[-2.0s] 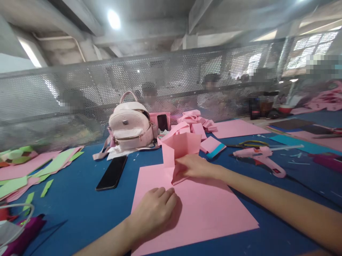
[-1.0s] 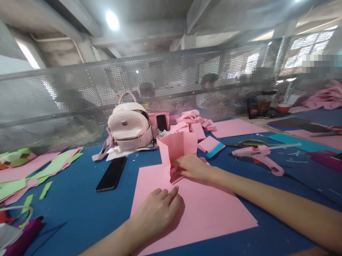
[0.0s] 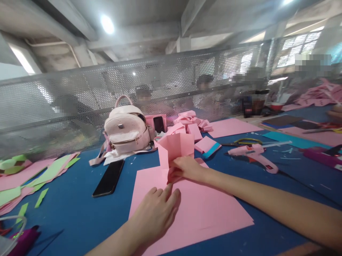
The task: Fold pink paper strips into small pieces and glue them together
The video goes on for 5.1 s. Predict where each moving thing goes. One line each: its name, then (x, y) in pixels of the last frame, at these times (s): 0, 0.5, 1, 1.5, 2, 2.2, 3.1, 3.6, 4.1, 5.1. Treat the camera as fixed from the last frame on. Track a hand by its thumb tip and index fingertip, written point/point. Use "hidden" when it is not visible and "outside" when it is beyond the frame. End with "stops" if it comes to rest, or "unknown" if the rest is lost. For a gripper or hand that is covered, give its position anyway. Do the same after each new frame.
left hand: (173, 205)/(178, 194) (177, 204)/(181, 190) (176, 203)/(178, 187) (182, 208)/(184, 189) (196, 236)/(186, 192) (198, 236)/(186, 193) (196, 232)/(185, 192) (203, 237)/(184, 192) (198, 227)/(189, 190) (203, 212)/(191, 180)
right hand: (173, 172)/(172, 172) (175, 174)/(172, 176) (183, 168)/(180, 171) (181, 171)/(180, 175) (180, 174)/(180, 176) (178, 176)/(178, 176) (170, 179)/(173, 177) (177, 175)/(173, 176) (181, 173)/(180, 175) (189, 170)/(198, 177)

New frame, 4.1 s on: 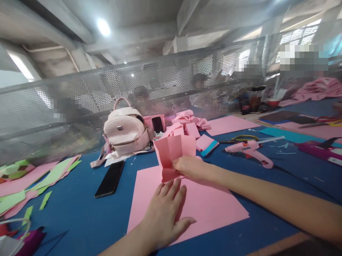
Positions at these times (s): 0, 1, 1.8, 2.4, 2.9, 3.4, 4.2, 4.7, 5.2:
creased pink paper sheet: (173, 155) (172, 156) (171, 156) (173, 153) (173, 151) (172, 152) (165, 155) (165, 153) (171, 155)
left hand: (195, 221)/(186, 187) (200, 207)/(188, 178) (200, 203)/(188, 179) (180, 179)/(182, 175) (178, 171)/(180, 166) (177, 173)/(179, 170) (171, 182)/(177, 170) (166, 176)/(169, 177) (177, 173)/(180, 176)
right hand: (179, 171)/(179, 173) (187, 168)/(195, 175) (188, 171)/(193, 177) (190, 171)/(198, 177) (191, 171)/(201, 177) (191, 171)/(200, 177) (193, 172)/(199, 177) (188, 170)/(194, 176) (186, 170)/(187, 173)

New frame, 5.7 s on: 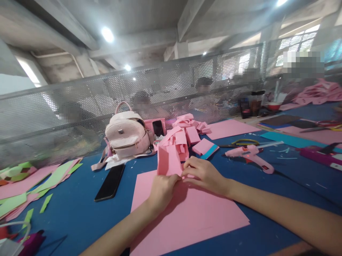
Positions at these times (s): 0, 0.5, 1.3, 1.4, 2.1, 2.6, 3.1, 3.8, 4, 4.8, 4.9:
left hand: (179, 179)/(178, 183) (170, 178)/(171, 185) (173, 201)/(176, 189) (172, 203)/(175, 194) (170, 207)/(173, 201) (171, 208)/(174, 203) (170, 206)/(174, 199) (166, 189)/(169, 181) (164, 188)/(168, 182) (165, 175)/(163, 186) (155, 162)/(150, 170)
right hand: (183, 179)/(183, 178) (188, 173)/(189, 176) (181, 190)/(171, 190) (179, 193)/(166, 192) (175, 189)/(173, 189) (175, 190)/(170, 190) (176, 191)/(170, 189) (178, 189)/(169, 179) (177, 188)/(171, 181) stops

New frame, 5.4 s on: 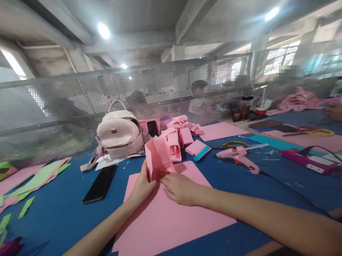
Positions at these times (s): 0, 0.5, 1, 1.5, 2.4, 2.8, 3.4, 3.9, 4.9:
creased pink paper sheet: (158, 159) (154, 164) (155, 167) (156, 178) (162, 206) (157, 217) (164, 215) (164, 215) (163, 225)
left hand: (155, 179)/(155, 160) (146, 179)/(149, 161) (150, 169)/(146, 159) (153, 169)/(152, 170) (156, 180)/(152, 185) (146, 190)/(150, 193) (159, 182)/(160, 177) (146, 184)/(151, 181) (152, 190)/(153, 195)
right hand: (163, 190)/(156, 183) (174, 167)/(172, 166) (164, 176)/(159, 170) (164, 193)/(153, 178) (162, 179)/(160, 182) (159, 183)/(163, 186) (164, 182)/(165, 177) (177, 182)/(171, 180) (168, 186)/(165, 190)

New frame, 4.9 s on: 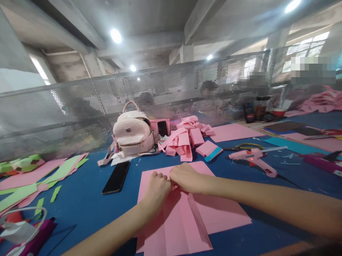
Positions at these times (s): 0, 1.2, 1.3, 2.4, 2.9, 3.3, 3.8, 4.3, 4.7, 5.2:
creased pink paper sheet: (177, 219) (182, 211) (182, 212) (169, 179) (168, 163) (168, 161) (165, 153) (167, 156) (171, 158) (176, 160)
left hand: (166, 186)/(167, 191) (162, 184)/(160, 189) (163, 184)/(162, 189) (159, 153)/(163, 153) (171, 170)/(173, 166) (180, 176)/(180, 173) (167, 164)/(166, 172) (169, 167)/(168, 172) (168, 166)/(171, 166) (168, 167)/(174, 166)
right hand: (181, 183)/(178, 187) (190, 174)/(185, 177) (189, 175)/(184, 178) (190, 167)/(194, 167) (188, 169)/(183, 166) (180, 175)/(179, 172) (184, 159)/(180, 157) (183, 160)/(179, 156) (182, 166)/(179, 164) (186, 169)/(184, 169)

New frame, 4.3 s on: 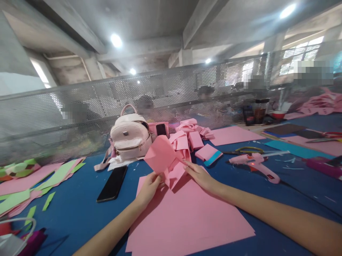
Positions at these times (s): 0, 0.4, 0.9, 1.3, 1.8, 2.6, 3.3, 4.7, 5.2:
creased pink paper sheet: (164, 161) (169, 163) (174, 166) (178, 161) (177, 160) (170, 158) (162, 224) (183, 223) (183, 225)
left hand: (166, 173)/(166, 178) (166, 172)/(169, 172) (165, 173)/(171, 172) (176, 187)/(172, 163) (181, 187)/(178, 173) (156, 165)/(159, 162) (157, 191)/(160, 197) (160, 193)/(163, 196) (159, 192)/(163, 196)
right hand: (181, 165)/(178, 160) (180, 172)/(177, 170) (185, 175)/(183, 174) (186, 171)/(182, 166) (186, 175)/(183, 174) (185, 163)/(180, 156) (183, 166)/(179, 169) (183, 188)/(180, 191) (183, 187)/(179, 190)

